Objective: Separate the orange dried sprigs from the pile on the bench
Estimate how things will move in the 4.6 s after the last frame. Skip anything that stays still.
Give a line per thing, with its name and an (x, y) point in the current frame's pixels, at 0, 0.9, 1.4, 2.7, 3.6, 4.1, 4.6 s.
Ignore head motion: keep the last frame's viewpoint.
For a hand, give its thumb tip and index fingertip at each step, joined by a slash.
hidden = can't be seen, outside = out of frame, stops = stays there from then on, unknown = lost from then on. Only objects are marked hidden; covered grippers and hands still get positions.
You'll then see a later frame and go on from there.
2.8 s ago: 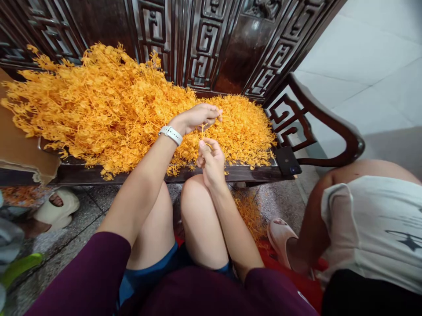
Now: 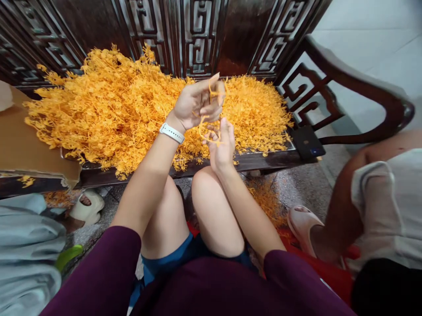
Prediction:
orange dried sprig bunch: (210, 118) (209, 107) (217, 119) (217, 119) (221, 116) (218, 116) (218, 113)
left hand: (218, 75)/(214, 98) (219, 111)/(206, 114) unknown
right hand: (221, 118)/(220, 122) (211, 94)/(219, 102) (225, 99)/(234, 110) (223, 95)/(229, 107) (224, 101)/(236, 102) (223, 94)/(233, 102) (225, 95)/(234, 102)

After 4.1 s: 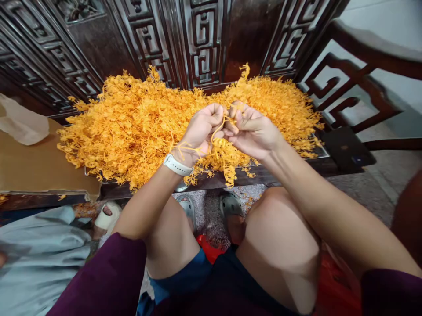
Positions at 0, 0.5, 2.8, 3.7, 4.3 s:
orange dried sprig bunch: (221, 133) (221, 131) (190, 114) (188, 120) (196, 109)
left hand: (229, 107)/(221, 117) (228, 107)/(222, 116) (188, 89)/(191, 94) (194, 98)/(190, 108) (204, 97)/(203, 102)
right hand: (224, 112)/(237, 118) (227, 112)/(238, 118) (216, 112)/(221, 110) (200, 186)/(206, 184) (216, 98)/(219, 106)

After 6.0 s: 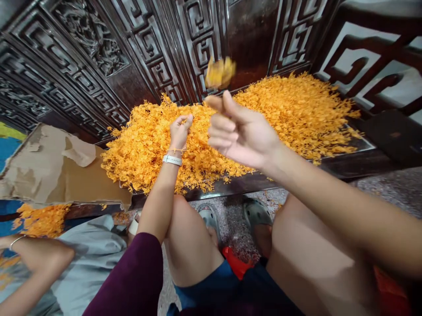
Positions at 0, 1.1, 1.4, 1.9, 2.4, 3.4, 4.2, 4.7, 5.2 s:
orange dried sprig bunch: (187, 130) (197, 133) (202, 135) (206, 141) (196, 130) (197, 134) (181, 132) (189, 141) (194, 132)
right hand: (215, 108)/(206, 131) (220, 109)/(231, 125) (211, 130)/(214, 123) (203, 241)/(212, 237) (215, 103)/(206, 123) (209, 119)/(224, 130) (184, 161)/(187, 165) (192, 146)/(206, 153) (192, 298)/(171, 287)

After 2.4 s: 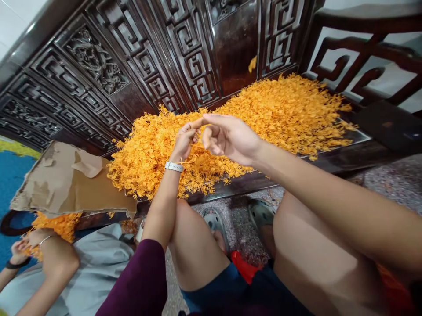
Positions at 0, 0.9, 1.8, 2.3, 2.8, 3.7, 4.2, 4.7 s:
orange dried sprig bunch: (193, 136) (193, 139) (178, 138) (185, 146) (190, 138) (196, 139) (207, 135) (207, 136)
left hand: (199, 124)/(199, 129) (186, 110)/(194, 116) (168, 116)/(176, 123) (176, 108)/(189, 120) (176, 115)/(185, 127) (180, 121)/(190, 126) (204, 123)/(204, 123) unknown
right hand: (202, 111)/(197, 129) (200, 124)/(215, 134) (175, 162)/(179, 166) (188, 150)/(201, 156) (189, 284)/(170, 276) (230, 108)/(229, 113) (218, 126)/(220, 131) (235, 111)/(237, 112)

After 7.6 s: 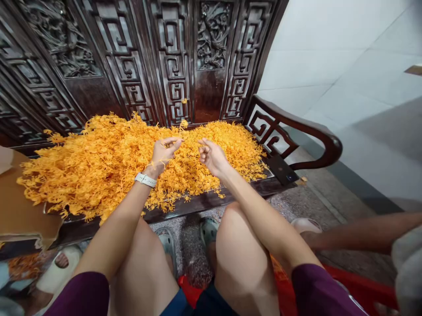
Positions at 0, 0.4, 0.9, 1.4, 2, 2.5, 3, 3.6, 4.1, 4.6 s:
orange dried sprig bunch: (174, 146) (181, 155) (152, 142) (175, 149) (163, 145) (158, 149) (170, 151) (157, 149) (162, 149) (164, 154)
left hand: (184, 141)/(184, 143) (192, 145)/(187, 149) (162, 134)/(163, 137) (188, 141)/(187, 146) (169, 139)/(168, 142) (169, 137)/(168, 142) (183, 150)/(180, 152) (168, 135)/(163, 140) (177, 139)/(174, 143) (178, 143)/(177, 148)
right hand: (201, 133)/(199, 139) (183, 164)/(195, 167) (210, 229)/(207, 222) (201, 139)/(205, 145) (180, 207)/(199, 204) (195, 138)/(197, 143) (177, 185)/(193, 185) (205, 131)/(204, 142) (222, 130)/(222, 133) (213, 130)/(220, 137)

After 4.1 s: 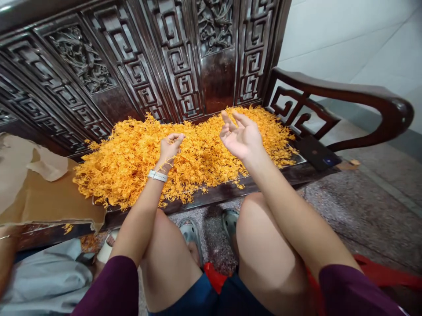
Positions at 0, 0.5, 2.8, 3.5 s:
left hand: (187, 134)/(185, 139) (188, 138)/(188, 143) (183, 151)/(179, 157) unknown
right hand: (230, 117)/(230, 121) (219, 118)/(229, 125) (265, 176)/(264, 181) (174, 173)/(171, 154)

